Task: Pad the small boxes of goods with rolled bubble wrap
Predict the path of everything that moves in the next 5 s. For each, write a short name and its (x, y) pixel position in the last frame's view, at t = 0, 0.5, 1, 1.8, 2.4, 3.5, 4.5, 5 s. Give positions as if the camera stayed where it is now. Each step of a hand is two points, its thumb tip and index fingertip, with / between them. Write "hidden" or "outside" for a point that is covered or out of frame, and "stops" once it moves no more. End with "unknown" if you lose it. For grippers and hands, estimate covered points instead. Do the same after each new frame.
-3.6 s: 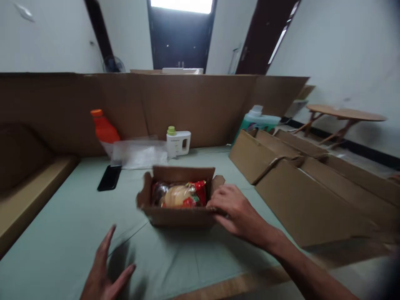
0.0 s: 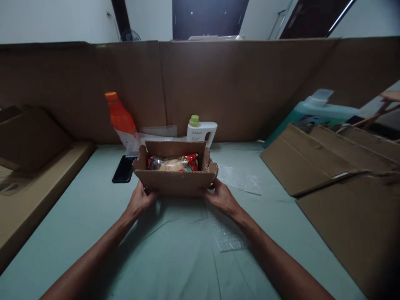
bubble wrap strip: (227, 229) (217, 223) (185, 255) (194, 253) (177, 272) (179, 251) (178, 266) (179, 269)
left hand: (158, 190)/(153, 177) (149, 217)/(139, 194) unknown
right hand: (201, 190)/(200, 177) (223, 253)/(218, 252) (203, 191)/(205, 178) (221, 209)/(215, 207) outside/(190, 293) (197, 293)/(191, 274) (192, 274)/(186, 259) (188, 268)/(183, 254)

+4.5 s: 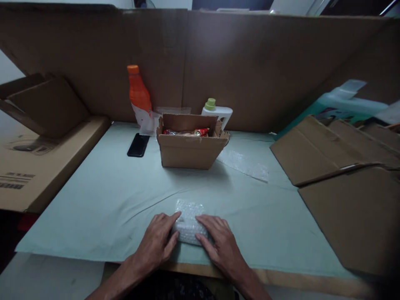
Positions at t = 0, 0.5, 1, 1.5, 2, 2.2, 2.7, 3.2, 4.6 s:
small cardboard box with red cracker bag: (191, 144) (191, 144) (191, 144) (186, 172) (182, 171) (181, 169) (187, 166) (191, 168) (190, 197)
bubble wrap strip: (189, 223) (189, 225) (220, 207) (227, 134) (217, 154) (214, 161) (207, 174) (211, 172) (211, 172)
left hand: (176, 229)/(182, 212) (178, 225)/(168, 202) (175, 167)/(181, 144) (157, 187)/(171, 186) (154, 185)/(167, 185) (155, 184)/(167, 185) (153, 188)/(160, 174) (167, 186)/(156, 163) (145, 195)/(148, 180)
right hand: (200, 231)/(195, 220) (197, 226)/(193, 216) (226, 212)/(221, 212) (239, 141)/(234, 137) unknown

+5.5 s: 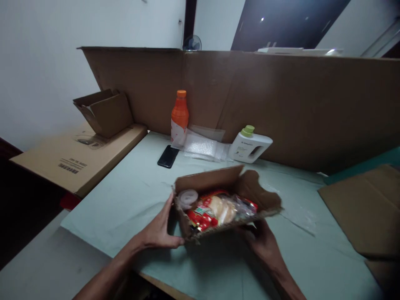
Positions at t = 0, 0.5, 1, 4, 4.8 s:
small cardboard box with red cracker bag: (220, 207) (204, 209) (173, 169) (127, 122) (127, 122)
small cardboard box with white carton: hidden hidden hidden outside (229, 215)
left hand: (182, 244)/(173, 192) (157, 250)/(154, 194) unknown
right hand: (234, 226)/(241, 215) (226, 230)/(233, 216) (186, 181)/(194, 166) outside (277, 238)/(258, 223)

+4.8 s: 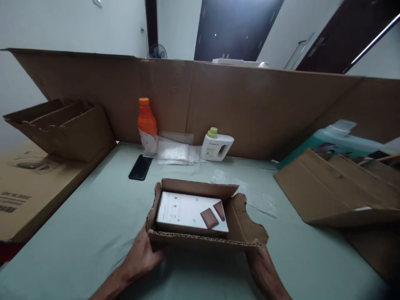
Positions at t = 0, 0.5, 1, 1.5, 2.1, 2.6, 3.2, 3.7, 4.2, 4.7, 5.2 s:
small cardboard box with white carton: (200, 219) (190, 191) (185, 191) (181, 191) (180, 189) (190, 174) (190, 174) (190, 174) (192, 173) (183, 168) (183, 168)
long bubble wrap strip: (177, 152) (177, 152) (174, 149) (250, 203) (277, 226) (269, 214) (198, 268) (182, 268) (174, 261) stops
short bubble wrap strip: (250, 194) (250, 194) (250, 194) (250, 194) (250, 194) (250, 194) (250, 194) (250, 194) (250, 194) (250, 194) (241, 215)
left hand: (166, 238)/(166, 210) (163, 209)/(162, 198) unknown
right hand: (242, 230)/(228, 218) (213, 174)/(209, 176) (186, 142)/(187, 144) (264, 220)/(262, 219) (209, 210)/(207, 192) (235, 210)/(231, 201) (198, 292)/(191, 255) (197, 286)/(188, 266) (214, 196)/(215, 183) (241, 199)/(237, 190) (256, 228)/(252, 227)

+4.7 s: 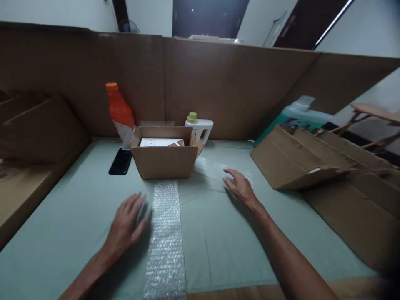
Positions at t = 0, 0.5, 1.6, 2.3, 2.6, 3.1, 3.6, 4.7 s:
long bubble wrap strip: (166, 240) (166, 240) (166, 240) (166, 240) (166, 240) (166, 240) (163, 278) (169, 247)
short bubble wrap strip: (222, 173) (224, 194) (246, 285) (168, 241) (160, 235) (161, 228) (161, 230) (155, 240)
left hand: (146, 212)/(145, 194) (160, 245)/(164, 224) (215, 269)/(208, 246) (158, 214)/(166, 197) (157, 203)/(165, 188) (160, 198)/(161, 186) (161, 204)/(158, 187) (148, 252)/(151, 223)
right hand: (223, 178)/(219, 170) (235, 200)/(232, 200) (247, 245)/(251, 249) (179, 252)/(178, 227) (172, 253)/(172, 234) (184, 262)/(180, 249) outside/(176, 299) (177, 268)/(177, 245)

